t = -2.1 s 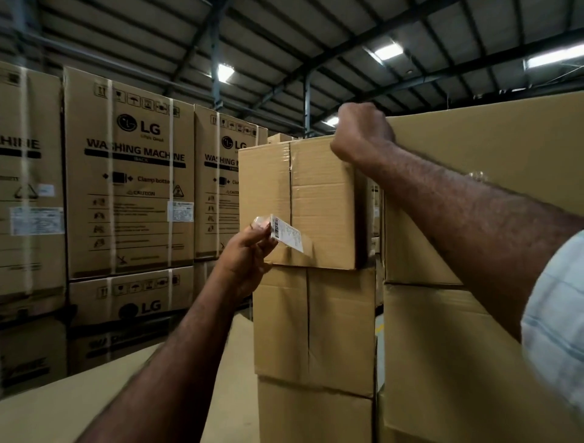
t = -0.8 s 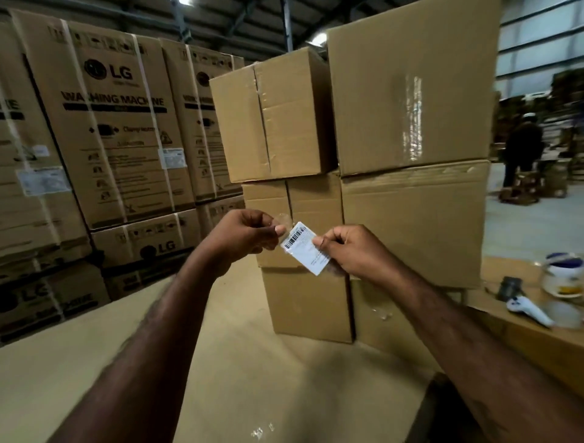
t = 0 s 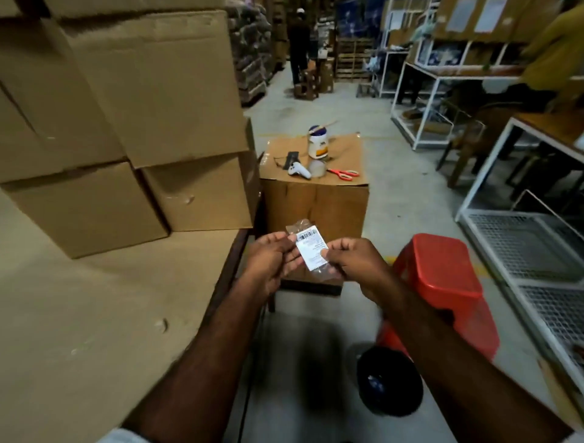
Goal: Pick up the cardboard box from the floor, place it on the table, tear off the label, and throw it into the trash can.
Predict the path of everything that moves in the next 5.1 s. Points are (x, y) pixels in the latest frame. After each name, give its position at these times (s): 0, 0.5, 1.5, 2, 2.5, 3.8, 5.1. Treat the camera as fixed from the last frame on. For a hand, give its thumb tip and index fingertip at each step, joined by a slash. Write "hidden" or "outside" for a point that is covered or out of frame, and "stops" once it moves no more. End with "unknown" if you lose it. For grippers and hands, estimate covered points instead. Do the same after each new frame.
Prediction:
white barcode label with clear tape: (312, 248) (387, 332) (384, 389) (384, 389) hidden hidden hidden
left hand: (294, 241)/(294, 240) (389, 318)/(386, 315) (385, 366)/(379, 375) (419, 338)/(414, 345) outside/(562, 432) unknown
right hand: (324, 254)/(322, 256) (406, 330)/(408, 326) (398, 385)/(394, 390) (435, 351)/(433, 359) outside unknown

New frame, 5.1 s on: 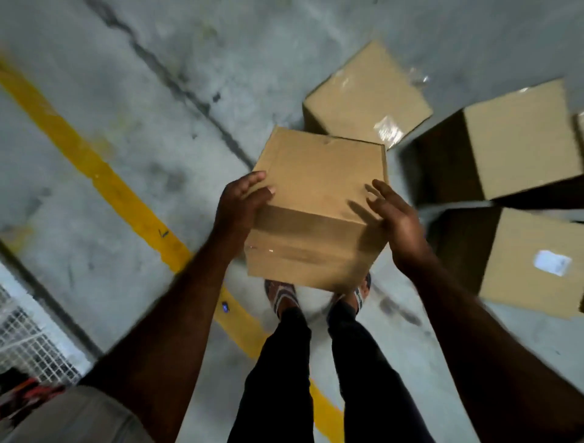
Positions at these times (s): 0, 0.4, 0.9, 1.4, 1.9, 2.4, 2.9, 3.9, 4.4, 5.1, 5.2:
small brown cardboard box: (318, 208) (477, 60) hidden hidden hidden hidden hidden hidden hidden hidden hidden

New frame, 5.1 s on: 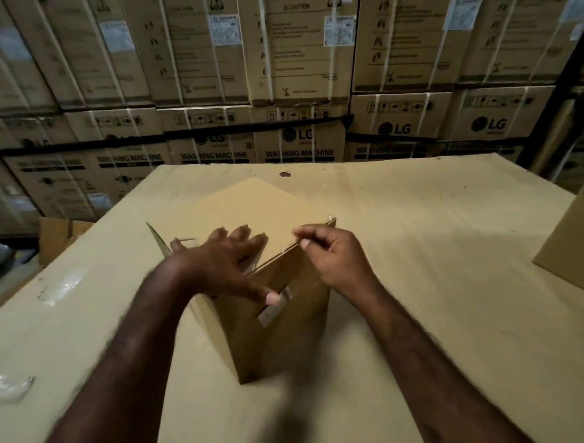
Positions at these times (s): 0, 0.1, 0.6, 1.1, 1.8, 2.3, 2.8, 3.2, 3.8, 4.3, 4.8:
small brown cardboard box: (255, 274) (251, 274) (250, 259) (280, 279) (304, 291) (304, 289) (306, 285) (306, 285) (309, 282) (307, 279) (309, 269)
white barcode label with clear tape: (276, 307) (273, 306) (265, 287) (253, 266) (286, 268) (287, 265) (290, 264) (289, 263) (291, 257) (295, 246) (287, 164)
left hand: (284, 299)/(266, 233) (264, 309)/(258, 231) (237, 267)/(240, 236) (191, 201)/(197, 180) (289, 223)/(290, 215) (292, 259)/(297, 242) (298, 254)/(299, 233) (295, 256)/(293, 243) (281, 260)/(287, 243) (281, 259)/(278, 243) (276, 174)/(275, 183)
right hand: (304, 242)/(294, 229) (312, 241)/(323, 214) (299, 235)/(327, 204) (307, 186)/(336, 168) (318, 251)/(315, 228) (304, 259)/(302, 228) (303, 255)/(303, 235) (302, 251)/(304, 235) (306, 248)/(313, 250) (318, 237)/(318, 237) (241, 302)/(259, 262)

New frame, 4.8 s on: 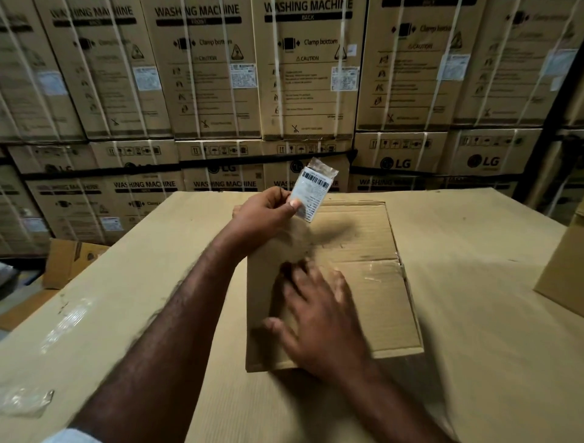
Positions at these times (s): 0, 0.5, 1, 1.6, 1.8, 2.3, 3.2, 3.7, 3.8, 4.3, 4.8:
small brown cardboard box: (328, 285) (327, 279) (325, 277) (324, 280) (323, 275) (323, 278) (325, 278) (323, 276) (323, 275) (323, 274) (328, 279)
white barcode label with clear tape: (310, 193) (305, 185) (303, 186) (303, 185) (299, 180) (300, 181) (302, 182) (301, 184) (301, 184) (302, 185) (309, 186)
left hand: (300, 201)/(299, 209) (298, 187)/(299, 193) (293, 190)/(291, 201) (294, 191)/(296, 194) (291, 184)/(289, 196) (295, 187)/(294, 194) (295, 189)/(296, 195) (294, 189)/(295, 193) (294, 189)/(294, 195) (297, 190)/(296, 196) (301, 190)/(299, 199)
right hand: (270, 313)/(283, 279) (264, 307)/(285, 258) (268, 291)/(296, 241) (259, 258)/(289, 217) (265, 268)/(292, 226) (277, 250)/(288, 229) (297, 246)/(297, 237) (296, 251)/(292, 245) (293, 259)/(293, 254) (286, 289)/(295, 268) (289, 282)/(296, 264)

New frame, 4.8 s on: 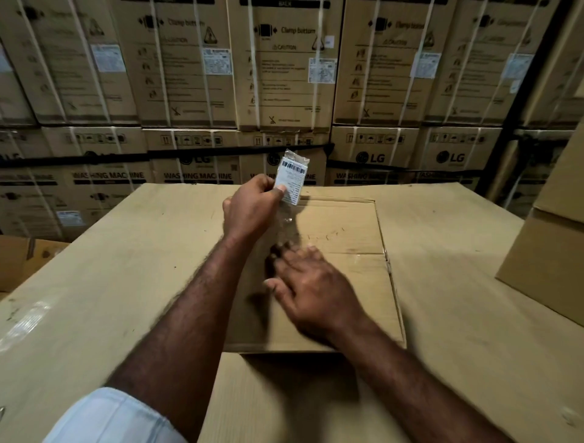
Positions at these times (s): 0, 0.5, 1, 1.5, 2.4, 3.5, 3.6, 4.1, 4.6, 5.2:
small brown cardboard box: (310, 274) (313, 275) (312, 277) (314, 278) (314, 282) (323, 283) (322, 277) (407, 246) (448, 257) (454, 226)
white barcode label with clear tape: (290, 179) (293, 179) (295, 182) (297, 182) (298, 185) (294, 193) (285, 208) (365, 231) (413, 241) (421, 236)
left hand: (282, 183)/(280, 192) (280, 180)/(279, 189) (280, 185)/(279, 195) (279, 185)/(279, 192) (281, 190)/(281, 199) (275, 205)/(271, 214) (272, 217)/(268, 229) (357, 239)/(340, 251) (433, 243)/(425, 249) (446, 228)/(429, 231)
right hand: (271, 279)/(277, 259) (285, 262)/(312, 232) (326, 254)/(333, 244) (323, 251)/(331, 248) (324, 269)/(321, 261) (356, 261)/(402, 247) (359, 265)/(393, 254) (458, 295)/(501, 282) (497, 285)/(525, 276) (493, 252)/(513, 248)

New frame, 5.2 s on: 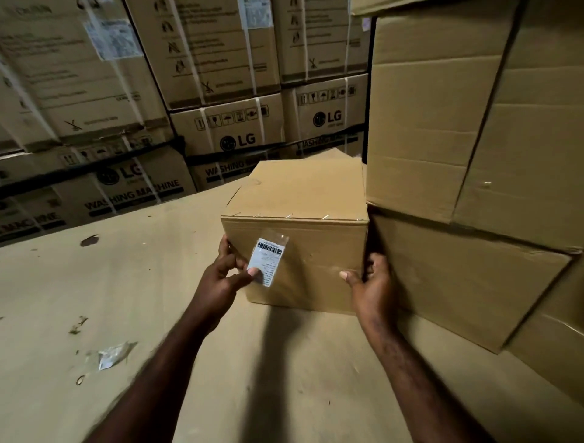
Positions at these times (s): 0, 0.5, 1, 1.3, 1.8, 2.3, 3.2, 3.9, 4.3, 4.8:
small brown cardboard box: (299, 237) (306, 217) (306, 219) (306, 219) (306, 219) hidden hidden hidden hidden hidden
white barcode label with clear tape: (266, 261) (275, 249) (291, 281) (327, 352) outside outside outside outside hidden hidden
left hand: (257, 273)/(241, 280) (270, 253)/(254, 257) (275, 300)/(268, 305) outside/(285, 434) outside outside outside unknown
right hand: (342, 273)/(366, 257) (354, 248)/(362, 264) (299, 274)/(295, 284) (332, 405)/(333, 395) outside unknown

